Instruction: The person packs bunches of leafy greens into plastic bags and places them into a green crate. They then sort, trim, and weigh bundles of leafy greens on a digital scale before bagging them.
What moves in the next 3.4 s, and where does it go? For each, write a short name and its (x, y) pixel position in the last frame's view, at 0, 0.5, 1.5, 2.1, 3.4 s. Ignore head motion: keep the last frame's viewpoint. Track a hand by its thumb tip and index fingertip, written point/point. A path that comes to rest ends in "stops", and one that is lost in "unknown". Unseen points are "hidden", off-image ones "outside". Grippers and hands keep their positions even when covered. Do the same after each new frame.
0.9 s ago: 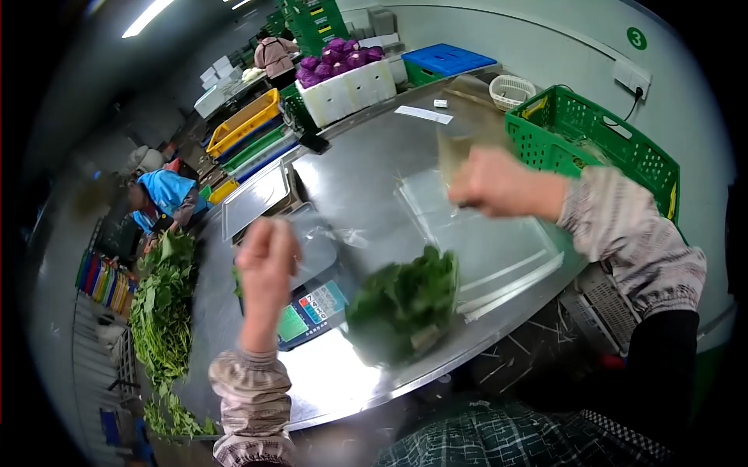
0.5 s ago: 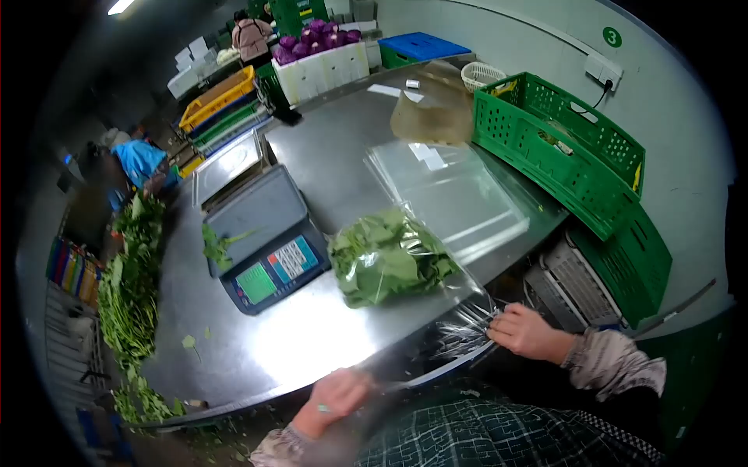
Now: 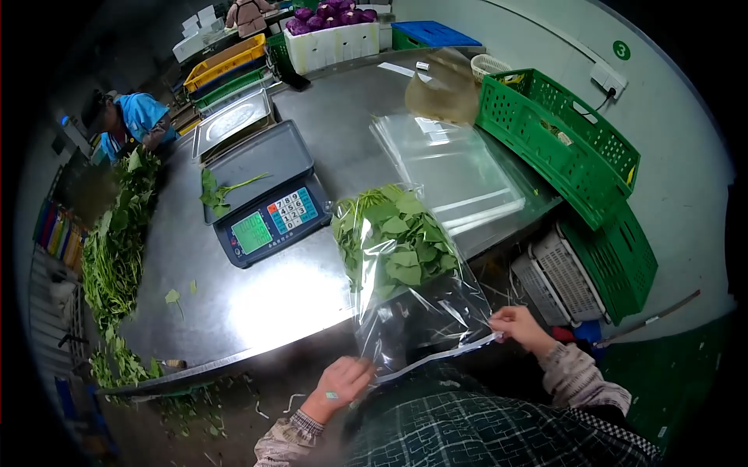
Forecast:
clear plastic bag of leafy greens: (403, 264) (407, 271) (401, 282) (394, 281) (401, 246)
thin white adhesive backing strip: (436, 357) (427, 363) (404, 377) (503, 367) hidden
left hand: (371, 378)/(374, 369) (382, 378)/(379, 374) (381, 370)/(369, 367) (370, 378)/(360, 378) (333, 284)/(350, 302)
right hand: (491, 324)/(491, 323) (391, 387)/(394, 377) (400, 373)/(404, 363) (524, 393)/(527, 389) (438, 204)/(440, 209)

